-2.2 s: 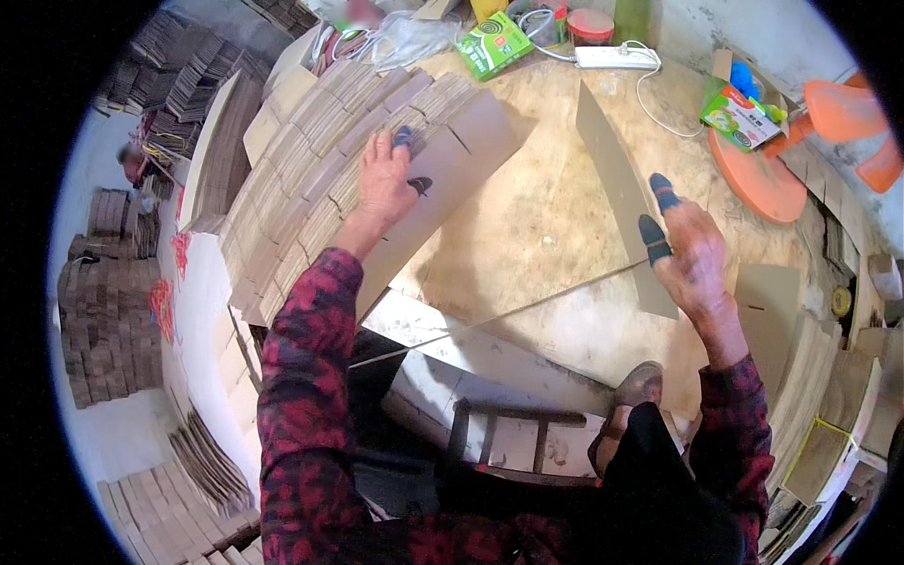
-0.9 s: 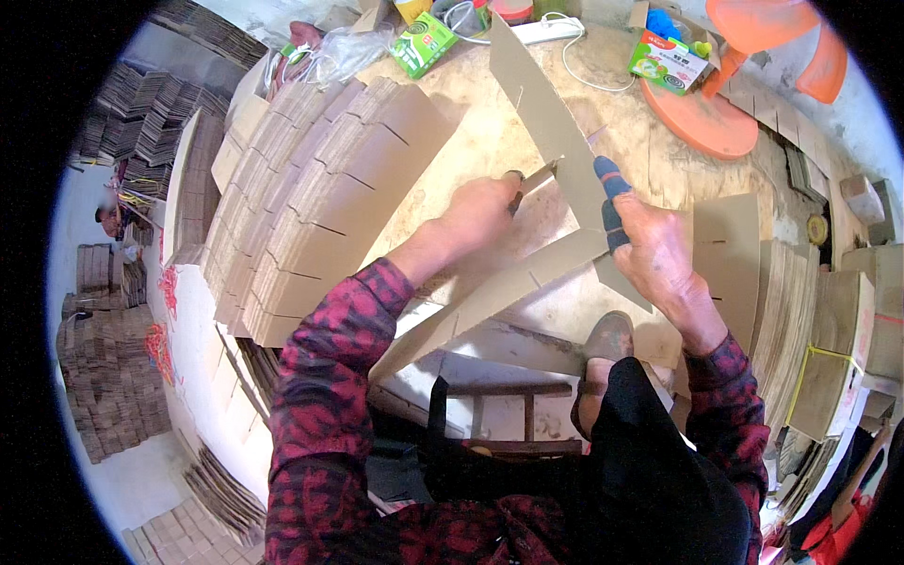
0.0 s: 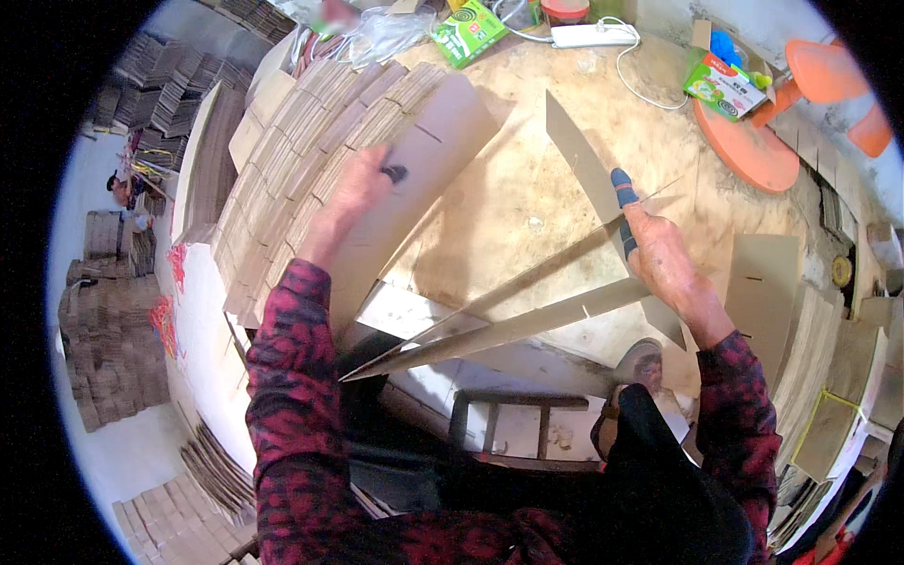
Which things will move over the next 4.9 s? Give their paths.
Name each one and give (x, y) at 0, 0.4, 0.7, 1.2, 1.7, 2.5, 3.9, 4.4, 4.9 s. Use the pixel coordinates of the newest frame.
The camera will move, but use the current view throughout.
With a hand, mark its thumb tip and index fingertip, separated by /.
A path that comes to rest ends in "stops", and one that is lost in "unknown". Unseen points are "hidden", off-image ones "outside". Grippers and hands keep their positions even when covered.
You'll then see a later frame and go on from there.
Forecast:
short slotted cardboard strip: (600, 198) (606, 191) (630, 186) (612, 197) (631, 209) (643, 169) (670, 146) stops
long slotted cardboard strip: (523, 325) (562, 337) (576, 334) (568, 340) (582, 368) (609, 301) (629, 326) (554, 411) (559, 410)
long slotted cardboard strip: (523, 280) (530, 318) (547, 321) (558, 307) (563, 361) (581, 297) (564, 287) stops
long slotted cardboard strip: (403, 198) (470, 246) (468, 261) (464, 247) (481, 255) (465, 216) (525, 173) stops
short slotted cardboard strip: (763, 299) (763, 299) (763, 299) (763, 299) (763, 299) (763, 299) (815, 324) (537, 355) (516, 323)
left hand: (393, 169)/(392, 162) (476, 212)/(486, 199) (512, 187)/(519, 173) (536, 167)/(540, 158) (533, 189)/(539, 181) (547, 265)/(561, 249) (540, 375)/(548, 358) (520, 386)/(528, 375) (536, 386)/(538, 373)
right hand: (640, 246)/(622, 180) (649, 247)/(633, 180) (667, 251)/(651, 182) (647, 249)/(636, 178) (682, 249)/(660, 200) (658, 162)/(643, 145) (805, 383)/(839, 356) (640, 346)/(639, 294) (624, 356)/(610, 310)

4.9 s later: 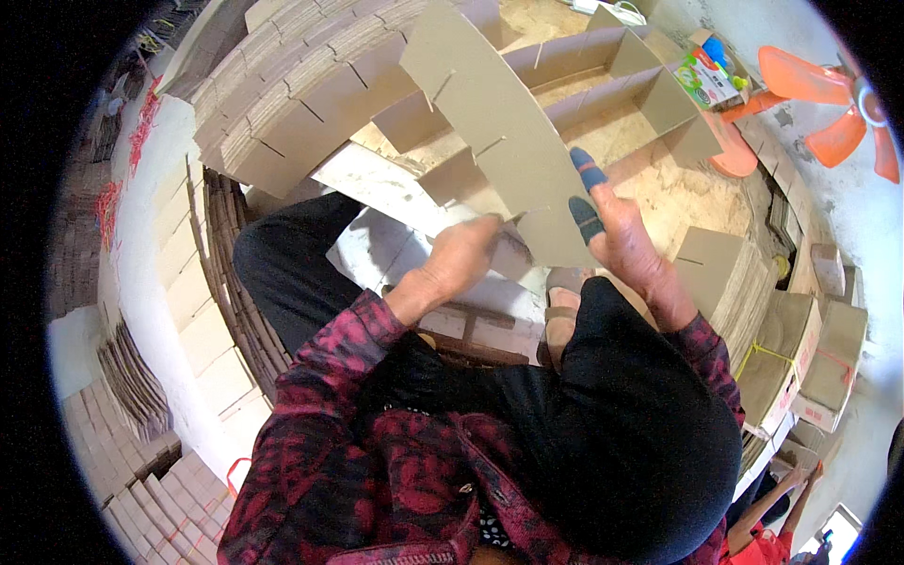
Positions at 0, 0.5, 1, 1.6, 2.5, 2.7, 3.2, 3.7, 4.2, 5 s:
short slotted cardboard strip: (661, 93) (661, 93) (661, 93) (661, 93) (661, 93) (661, 93) (661, 93) (661, 93) (648, 97) (605, 95)
long slotted cardboard strip: (511, 251) (590, 158) (590, 158) (590, 158) (590, 158) (590, 158) (590, 158) (564, 183) (563, 199) (490, 242)
long slotted cardboard strip: (572, 113) (572, 113) (572, 113) (572, 113) (572, 113) (572, 113) (572, 113) (572, 113) (527, 134) (439, 184)
long slotted cardboard strip: (530, 68) (530, 68) (530, 68) (513, 79) (510, 71) (509, 80) (495, 79) (495, 79) (498, 82) (390, 150)
short slotted cardboard strip: (501, 134) (483, 114) (479, 117) (472, 125) (461, 124) (461, 131) (472, 147) (458, 163) (449, 175) (349, 191)
short slotted cardboard strip: (702, 271) (702, 271) (702, 271) (702, 271) (702, 271) (702, 271) (702, 271) hidden hidden (494, 125)
left hand: (488, 241)/(492, 227) (423, 185)/(433, 166) (395, 122)/(382, 94) (400, 131)/(404, 118) (400, 134)/(404, 121) (396, 138)/(399, 129) (468, 248)/(476, 207) (460, 239)/(464, 203) (486, 237)/(490, 223) (457, 237)/(456, 232)
right hand: (580, 215)/(577, 163) (574, 196)/(563, 133) (587, 224)/(567, 156) (570, 224)/(543, 155) (552, 210)/(538, 188) (556, 221)/(541, 199) (548, 210)/(532, 188) (678, 239)/(687, 220) (676, 265)/(694, 246) (576, 143)/(563, 102)

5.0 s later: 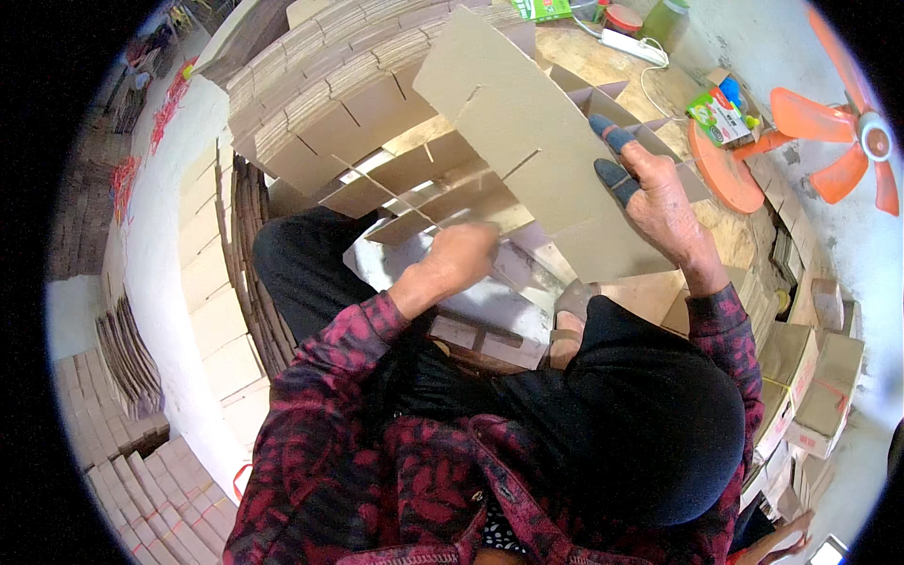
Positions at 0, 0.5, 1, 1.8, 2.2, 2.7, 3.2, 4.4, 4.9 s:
short slotted cardboard strip: (633, 130) (594, 109) (599, 121) (621, 139) (625, 132) (609, 112) (593, 95) (647, 158) (610, 128)
long slotted cardboard strip: (516, 257) (516, 248) (517, 251) (554, 222) (569, 214) (549, 231) (547, 225) (581, 206) (576, 226)
long slotted cardboard strip: (473, 198) (459, 203) (464, 204) (509, 171) (510, 170) (488, 180) (479, 185) (541, 153) (501, 179)
long slotted cardboard strip: (431, 160) (404, 170) (399, 174) (478, 123) (476, 120) (453, 126) (442, 130) (523, 110) (483, 127)
short slotted cardboard strip: (388, 194) (383, 196) (380, 202) (395, 193) (399, 201) (393, 186) (392, 185) (465, 172) (391, 204)
short slotted cardboard strip: (537, 148) (485, 148) (482, 164) (468, 188) (466, 188) (456, 171) (453, 172) (520, 151) (440, 176)
short slotted cardboard strip: hidden hidden hidden (704, 303) (762, 302) (579, 128) (541, 131) (570, 139) (494, 159)
short slotted cardboard strip: hidden hidden hidden hidden (685, 298) (685, 298) (685, 298) (708, 335) (718, 180)
left hand: (483, 250)/(483, 245) (482, 259)/(486, 249) (484, 264)/(486, 258) (460, 242)/(468, 224) (505, 236)/(507, 224) (516, 238)/(522, 225) (520, 242)/(529, 226) (558, 212)/(556, 204) (552, 227)/(551, 222)
right hand: (607, 172)/(598, 134) (556, 148)/(536, 124) (543, 172)/(520, 151) (690, 334)/(712, 317) (746, 356)/(755, 357) (630, 145)/(629, 104) (590, 136)/(574, 104) (710, 387)/(718, 375) (736, 260)/(757, 231)

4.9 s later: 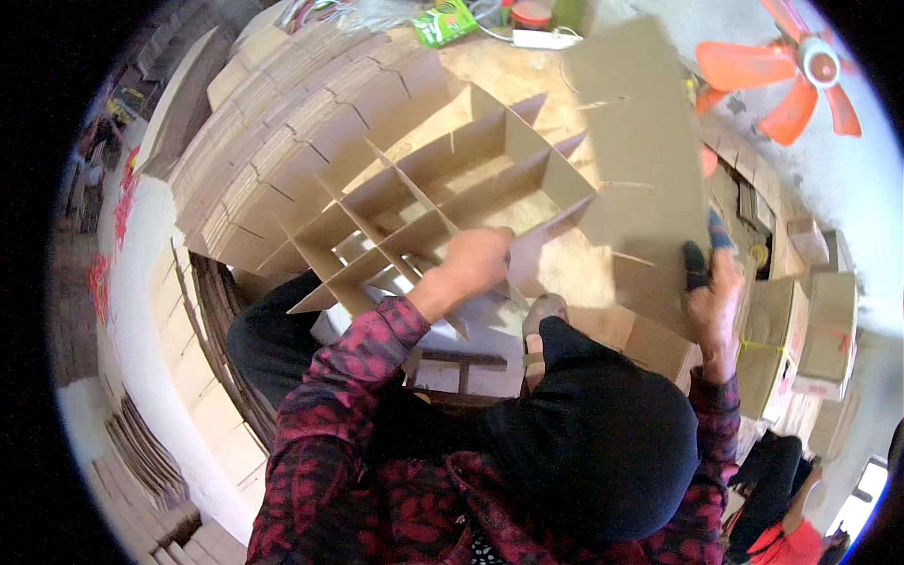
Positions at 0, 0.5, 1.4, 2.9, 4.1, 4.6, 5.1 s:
short slotted cardboard strip: (531, 144) (528, 138) (522, 127) hidden hidden hidden hidden
short slotted cardboard strip: (643, 184) (508, 124) (487, 154) hidden hidden hidden hidden
long slotted cardboard strip: hidden hidden hidden hidden (380, 117) (374, 119) (391, 155)
left hand: (499, 258)/(498, 253) (506, 251)/(509, 244) (511, 251)/(512, 241) (119, 290)/(106, 267) (357, 112)/(355, 95) (366, 100)/(365, 97) (425, 132)/(433, 125)
right hand: (693, 249)/(710, 214) (582, 145)/(570, 111) (555, 187)/(541, 177) (679, 374)/(695, 361) (535, 111)/(549, 61) (517, 103)/(530, 39) (540, 135)/(544, 65)

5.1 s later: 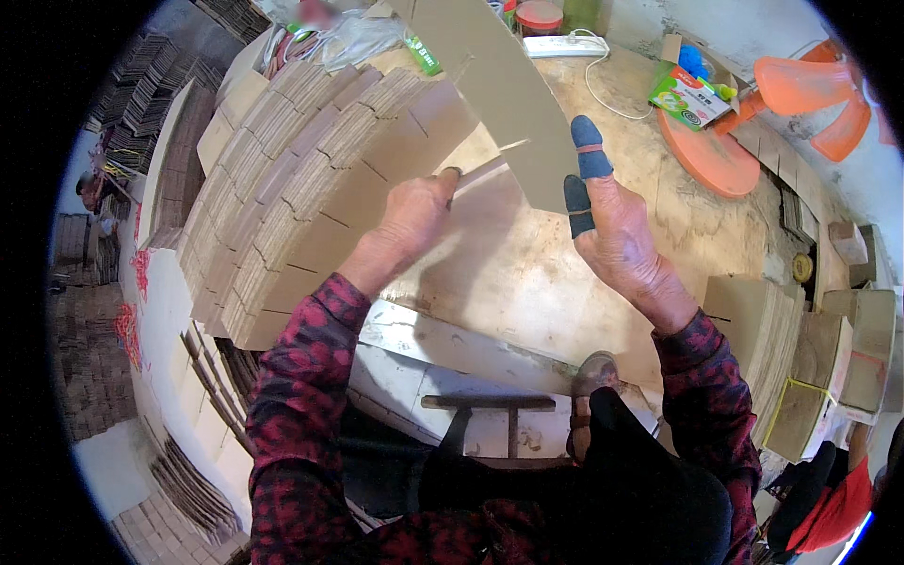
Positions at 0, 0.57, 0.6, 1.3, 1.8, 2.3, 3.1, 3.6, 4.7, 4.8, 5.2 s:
short slotted cardboard strip: (506, 99) (594, 128) (591, 135) (526, 145) (505, 123) (538, 166) (504, 201) (536, 208) (657, 192) (651, 238) (651, 238)
long slotted cardboard strip: (403, 233) (470, 240) (478, 243) (471, 293) (483, 260) (503, 299) (470, 322) (511, 330) (583, 280) (584, 291) (569, 298)
long slotted cardboard strip: (346, 212) (346, 212) (346, 212) (389, 168) (439, 240) (472, 247) (461, 270) (497, 284) (517, 219) (519, 228) (519, 228)
long slotted cardboard strip: hidden hidden hidden hidden (341, 214) (341, 214) (392, 211) (420, 236) (473, 163) stops
short slotted cardboard strip: (727, 325) (727, 325) (727, 325) (727, 325) (727, 325) (727, 325) (727, 325) (727, 325) (727, 325) (727, 325) (726, 366)
left hand: (438, 198)/(446, 188) (526, 228)/(527, 214) (533, 234)/(534, 218) (380, 149)/(375, 138) (448, 219)/(459, 205) (525, 205)/(524, 194) (386, 188)/(385, 180) (436, 212)/(447, 199) (442, 380)/(427, 347) (446, 385)/(430, 352) (466, 374)/(464, 364)
right hand: (582, 210)/(584, 124) (614, 236)/(617, 173) (615, 235)/(616, 179) (606, 215)/(597, 176) (595, 202)/(581, 146) (614, 237)/(600, 206) (585, 229)/(571, 162) (608, 237)/(589, 167) (697, 179)/(686, 149) (725, 270)/(725, 232) (730, 428)/(746, 405)

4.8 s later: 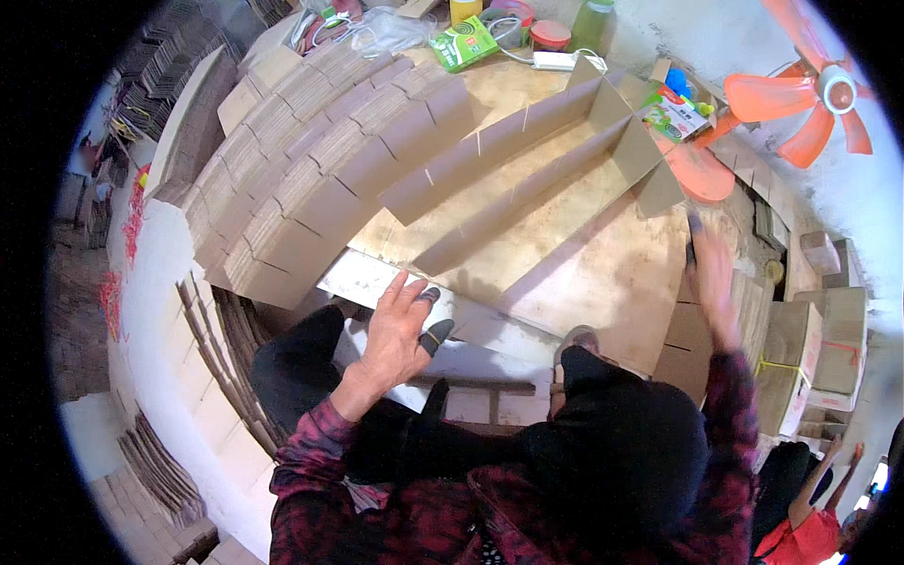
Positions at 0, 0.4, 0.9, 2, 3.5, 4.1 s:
long slotted cardboard strip: (572, 247) (558, 257) (547, 260) (504, 299) (505, 306) (507, 308)
long slotted cardboard strip: (487, 148) (487, 148) (487, 148) (487, 148) (476, 163) (467, 178)
short slotted cardboard strip: (686, 339) (697, 351) (685, 192) (506, 222) (466, 228) (469, 228)
left hand: (445, 326)/(432, 295) (461, 325)/(460, 314) (471, 301)/(475, 293) (479, 303)/(479, 298) (402, 221)/(402, 212) (481, 323)/(485, 303)
right hand: (693, 249)/(692, 216) (704, 406)/(718, 383) (705, 275)/(705, 272) (559, 249)/(551, 196) (538, 269)/(510, 228) (520, 262)/(513, 248)

